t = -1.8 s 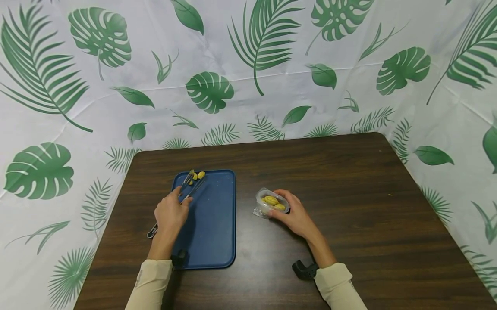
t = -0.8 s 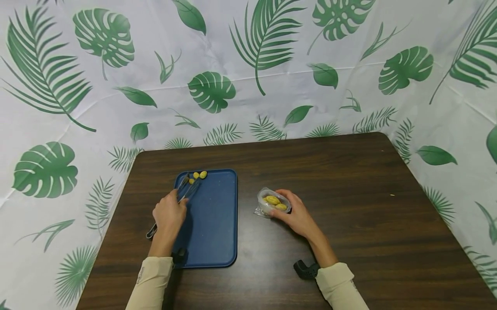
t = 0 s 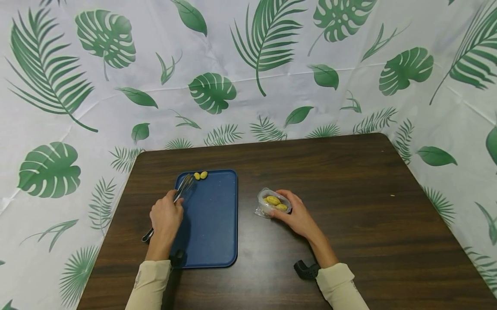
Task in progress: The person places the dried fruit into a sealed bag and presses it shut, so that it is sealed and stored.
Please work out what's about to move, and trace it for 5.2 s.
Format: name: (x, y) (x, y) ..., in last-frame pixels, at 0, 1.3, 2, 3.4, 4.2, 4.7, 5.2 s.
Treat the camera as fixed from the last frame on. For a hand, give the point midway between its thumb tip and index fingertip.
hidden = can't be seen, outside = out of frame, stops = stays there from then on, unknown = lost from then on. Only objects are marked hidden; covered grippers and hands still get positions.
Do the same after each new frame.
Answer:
metal tongs: (169, 208) (180, 208) (187, 208) (214, 208) (226, 207) (234, 207) (227, 206)
yellow dried fruit: (191, 179) (206, 177) (216, 179) (246, 184) (260, 186) (267, 188) (267, 197)
left hand: (181, 194) (196, 194) (203, 194) (231, 198) (245, 199) (252, 200) (245, 195)

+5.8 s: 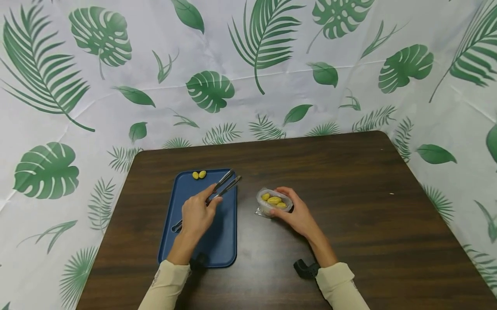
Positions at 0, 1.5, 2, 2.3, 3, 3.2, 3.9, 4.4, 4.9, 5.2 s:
metal tongs: (206, 201) (192, 202) (188, 201) (186, 201) (183, 198) (182, 198) (180, 199) stops
left hand: (222, 191) (207, 190) (202, 187) (201, 187) (197, 184) stops

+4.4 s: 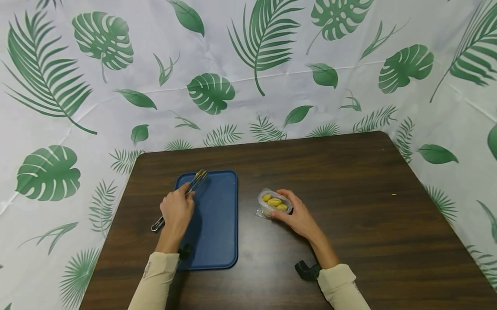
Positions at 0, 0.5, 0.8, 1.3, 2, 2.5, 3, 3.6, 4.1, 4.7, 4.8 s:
metal tongs: (179, 201) (179, 201) (180, 202) (183, 204) (193, 205) (200, 206) (207, 206) (218, 207) (226, 208) (237, 210) (238, 210)
yellow dried fruit: (203, 173) (204, 171) (204, 170) (208, 171) (221, 176) (230, 179) (239, 180) (251, 184) (260, 187) (271, 192) (273, 192)
left hand: (194, 186) (194, 186) (194, 187) (198, 187) (209, 192) (217, 194) (223, 195) (235, 198) (243, 200) (254, 204) (255, 203)

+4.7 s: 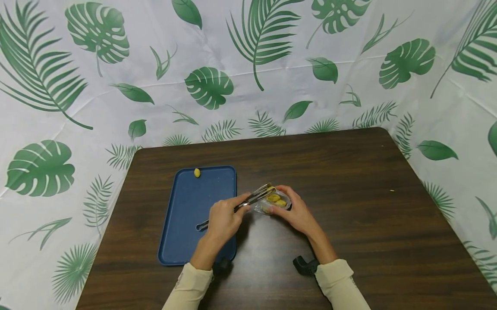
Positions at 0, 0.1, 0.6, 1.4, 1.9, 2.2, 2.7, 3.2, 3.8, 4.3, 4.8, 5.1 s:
metal tongs: (235, 207) (237, 207) (229, 204) (207, 200) (198, 199) (195, 198) (190, 196) (184, 193) (180, 193) stops
left hand: (253, 200) (254, 200) (247, 196) (223, 189) (214, 186) (210, 185) (204, 182) (196, 180) (193, 179) stops

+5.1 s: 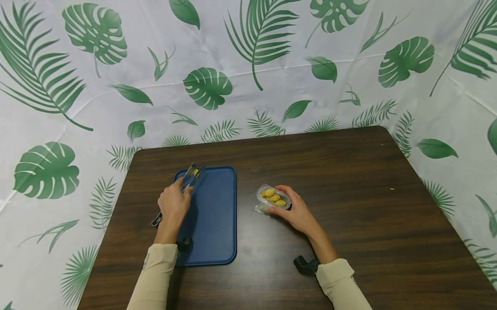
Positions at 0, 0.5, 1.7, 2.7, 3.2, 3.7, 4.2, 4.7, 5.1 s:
metal tongs: (177, 195) (177, 195) (174, 201) (186, 205) (191, 206) (198, 208) (204, 209) (213, 210) (221, 211)
yellow dried fruit: (196, 172) (197, 172) (197, 170) (213, 176) (220, 176) (228, 178) (236, 180) (246, 184) (253, 185)
left hand: (190, 181) (190, 182) (189, 185) (202, 191) (208, 192) (216, 195) (222, 197) (231, 199) (240, 200)

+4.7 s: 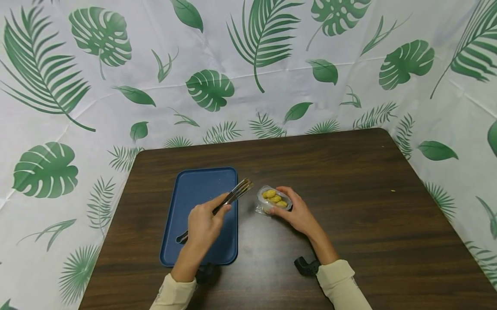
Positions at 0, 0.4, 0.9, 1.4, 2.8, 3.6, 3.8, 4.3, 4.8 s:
metal tongs: (214, 210) (222, 211) (233, 210) (242, 211) (239, 208) (225, 206) (220, 206) (211, 204) (201, 204)
yellow dried fruit: (247, 184) (255, 186) (266, 188) (276, 193) (276, 199) stops
left hand: (233, 199) (241, 200) (252, 202) (262, 205) (256, 200) (241, 196) (237, 195) (226, 193) (215, 192)

